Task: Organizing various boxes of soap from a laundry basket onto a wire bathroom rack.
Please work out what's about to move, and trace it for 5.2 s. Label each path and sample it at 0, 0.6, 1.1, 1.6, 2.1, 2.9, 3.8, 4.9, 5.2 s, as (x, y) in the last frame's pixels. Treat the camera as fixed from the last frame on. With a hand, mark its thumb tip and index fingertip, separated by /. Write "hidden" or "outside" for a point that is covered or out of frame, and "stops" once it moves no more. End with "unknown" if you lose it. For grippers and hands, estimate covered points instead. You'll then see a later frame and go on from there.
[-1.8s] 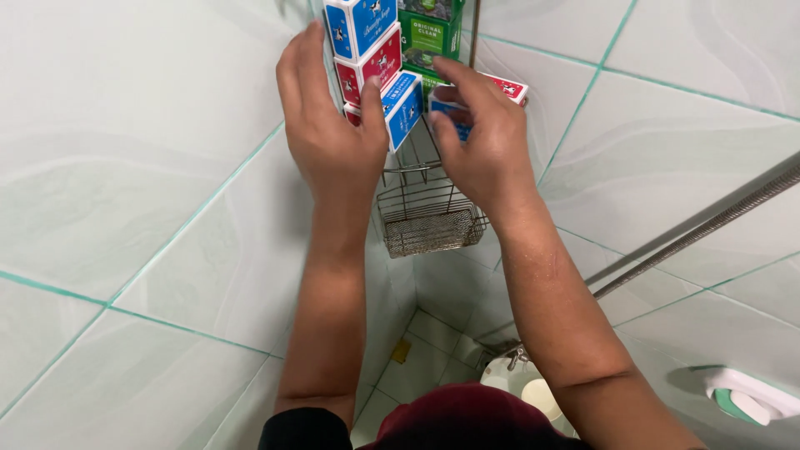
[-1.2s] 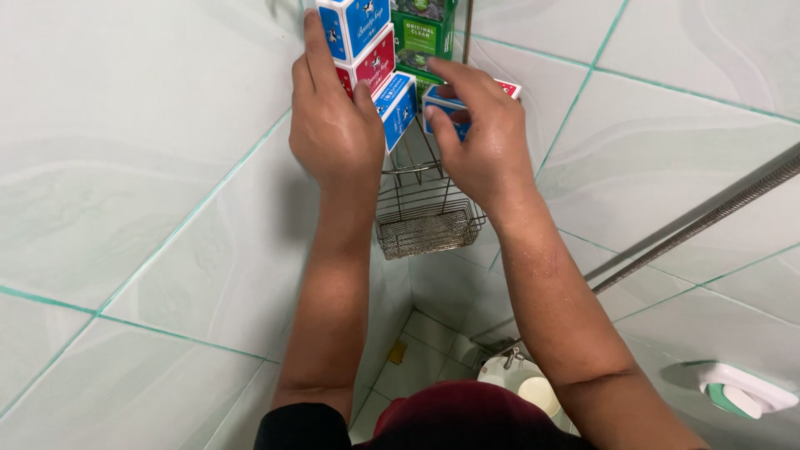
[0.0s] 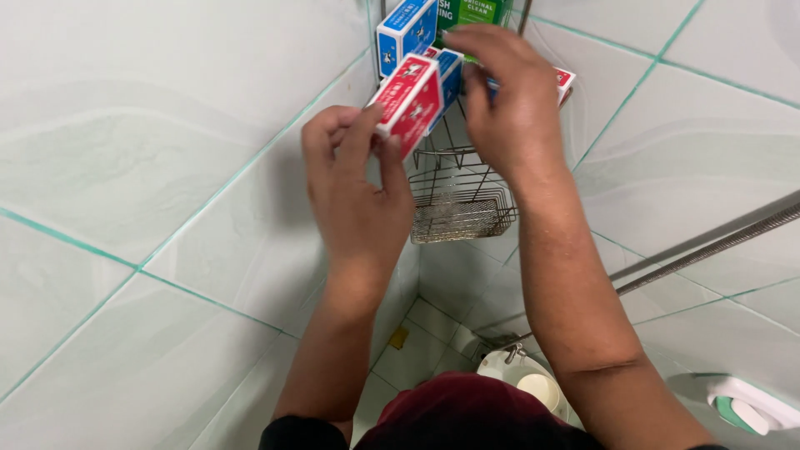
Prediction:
blue Beauty Soap box: (408, 34) (408, 34) (408, 34) (408, 34) (408, 34) (424, 35) (510, 91) (499, 106) (489, 114)
red Beauty Soap box: (409, 103) (455, 79) (461, 78) (465, 82) (464, 90) (471, 70) stops
left hand: (386, 140)/(378, 108) (440, 121)/(437, 96) (448, 121)/(445, 99) (442, 115)/(447, 96) (436, 115)/(442, 91) (393, 46)/(395, 33) (475, 84)/(477, 63) (453, 121)/(447, 92) (446, 127)/(457, 71)
right hand: (468, 70)/(447, 37) (517, 100)/(501, 86) (516, 103)/(489, 71) (506, 104)/(474, 65) (493, 98)/(462, 75) (498, 79)/(501, 33) (525, 103)/(540, 67) (522, 110)/(536, 78) (517, 113)/(524, 82)

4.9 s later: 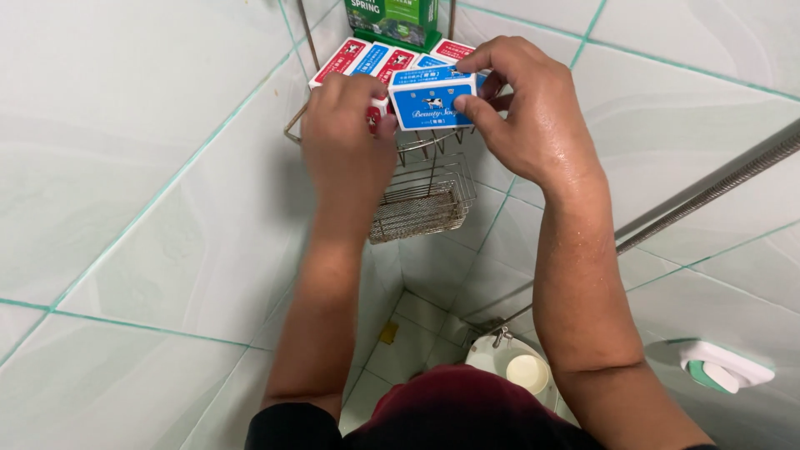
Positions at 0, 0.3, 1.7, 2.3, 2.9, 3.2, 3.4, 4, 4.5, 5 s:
blue Beauty Soap box: (432, 99) (422, 109) (399, 101) (344, 115) (349, 128) (355, 126) (360, 126) (338, 126) stops
left hand: (393, 118)/(380, 89) (384, 125)/(383, 67) (375, 107)/(370, 68) (304, 109)/(309, 90) (330, 126)/(333, 95) (344, 124)/(344, 89) (345, 123)/(348, 91) (378, 144)/(368, 115) (499, 240)/(500, 214) (564, 288)/(552, 246)
right hand: (457, 101)/(466, 67) (452, 104)/(454, 72) (418, 112)/(421, 74) (348, 129)/(358, 99) (369, 136)/(357, 111) (377, 135)/(365, 110) (379, 126)/(368, 107) (397, 162)/(396, 136) (516, 242)/(541, 210) (566, 326)/(619, 283)

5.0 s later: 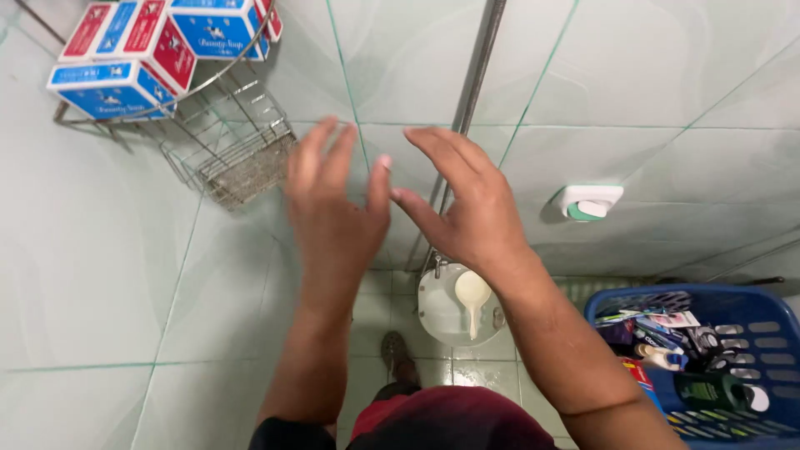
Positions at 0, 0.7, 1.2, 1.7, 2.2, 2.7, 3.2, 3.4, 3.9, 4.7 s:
left hand: (382, 160)/(351, 125) (245, 71)/(237, 60) (256, 63)/(246, 62) (280, 91)/(257, 60) (226, 97)/(190, 65) (275, 138)/(232, 96) (537, 284)/(527, 212) (600, 375)/(607, 306) outside/(734, 435) (720, 399)/(740, 349)
right hand: (397, 192)/(409, 130) (236, 28)/outside (232, 40)/outside (289, 84)/(286, 18) (235, 90)/(209, 17) (278, 133)/(278, 50) (536, 282)/(605, 238) (608, 381)/(694, 357) outside (724, 415)/outside

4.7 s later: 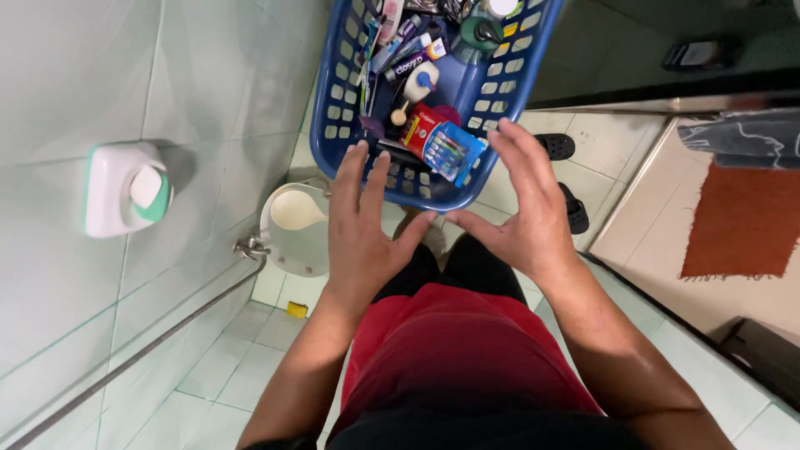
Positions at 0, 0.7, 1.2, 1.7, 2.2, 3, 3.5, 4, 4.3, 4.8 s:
black charcoal soap packs: (438, 5) (438, 5) (449, 6) (455, 23) (352, 108) outside outside outside outside outside
left hand: (432, 212)/(385, 153) (446, 27)/(437, 13) (450, 32)/(450, 19) (428, 45)/(429, 30) (354, 136)/(299, 124) outside outside outside outside outside
right hand: (450, 218)/(491, 134) (451, 56)/(464, 5) (469, 49)/(470, 17) (457, 36)/outside (379, 113)/(361, 57) outside outside outside outside outside

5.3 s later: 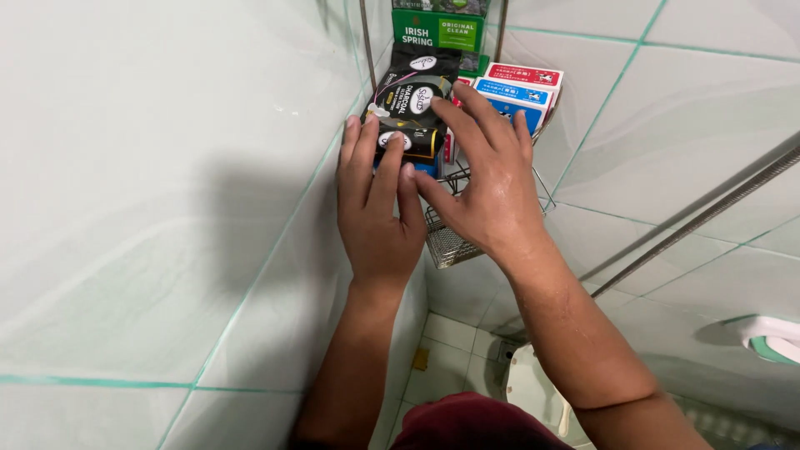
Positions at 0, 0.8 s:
black charcoal soap packs: (411, 105) (426, 122)
left hand: (405, 166)/(398, 136) (544, 245)/(522, 194)
right hand: (416, 177)/(436, 106) (535, 250)/(601, 180)

